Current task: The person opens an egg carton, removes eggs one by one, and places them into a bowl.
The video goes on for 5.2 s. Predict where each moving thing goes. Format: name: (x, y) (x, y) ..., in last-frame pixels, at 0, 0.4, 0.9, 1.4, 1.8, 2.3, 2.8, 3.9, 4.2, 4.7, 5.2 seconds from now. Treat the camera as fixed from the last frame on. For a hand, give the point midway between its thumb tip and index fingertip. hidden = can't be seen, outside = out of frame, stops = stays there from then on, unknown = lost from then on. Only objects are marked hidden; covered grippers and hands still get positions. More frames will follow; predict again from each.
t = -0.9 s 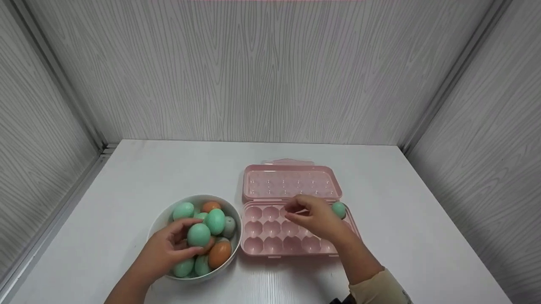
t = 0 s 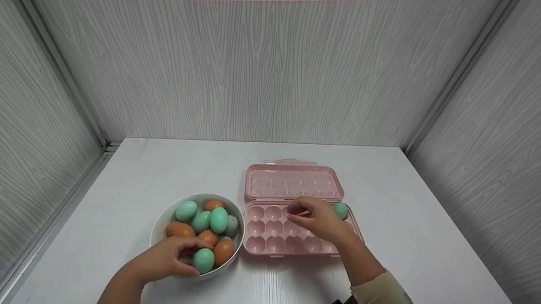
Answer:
mint green egg: (340, 210) (340, 210) (340, 210) (340, 210) (340, 210) (340, 210) (340, 210) (338, 210) (337, 210) (338, 210) (324, 198)
left hand: (202, 257) (202, 253) (199, 250) (197, 248) (196, 242) (204, 232) (221, 220) (237, 219) (238, 219) (239, 219) (247, 219)
right hand: (283, 211) (283, 211) (284, 211) (285, 213) (288, 211) (299, 204) (321, 195) (335, 204) (331, 205) (332, 203) (319, 192)

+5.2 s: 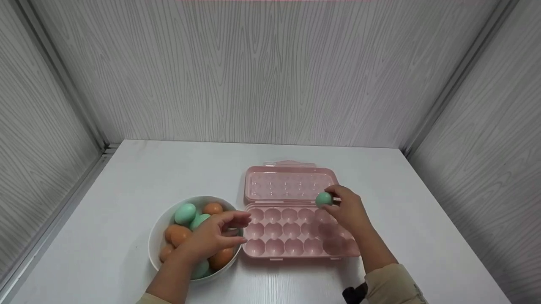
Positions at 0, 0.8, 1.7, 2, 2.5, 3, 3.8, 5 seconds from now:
mint green egg: (324, 200) (279, 213) (268, 218) (258, 214) (227, 214) (190, 228) (174, 246) (175, 255)
left hand: (246, 222) (272, 211) (272, 211) (262, 208) (230, 208) (195, 222) (179, 238) (181, 247)
right hand: (319, 195) (274, 208) (267, 211) (273, 207) (279, 207) (284, 206) stops

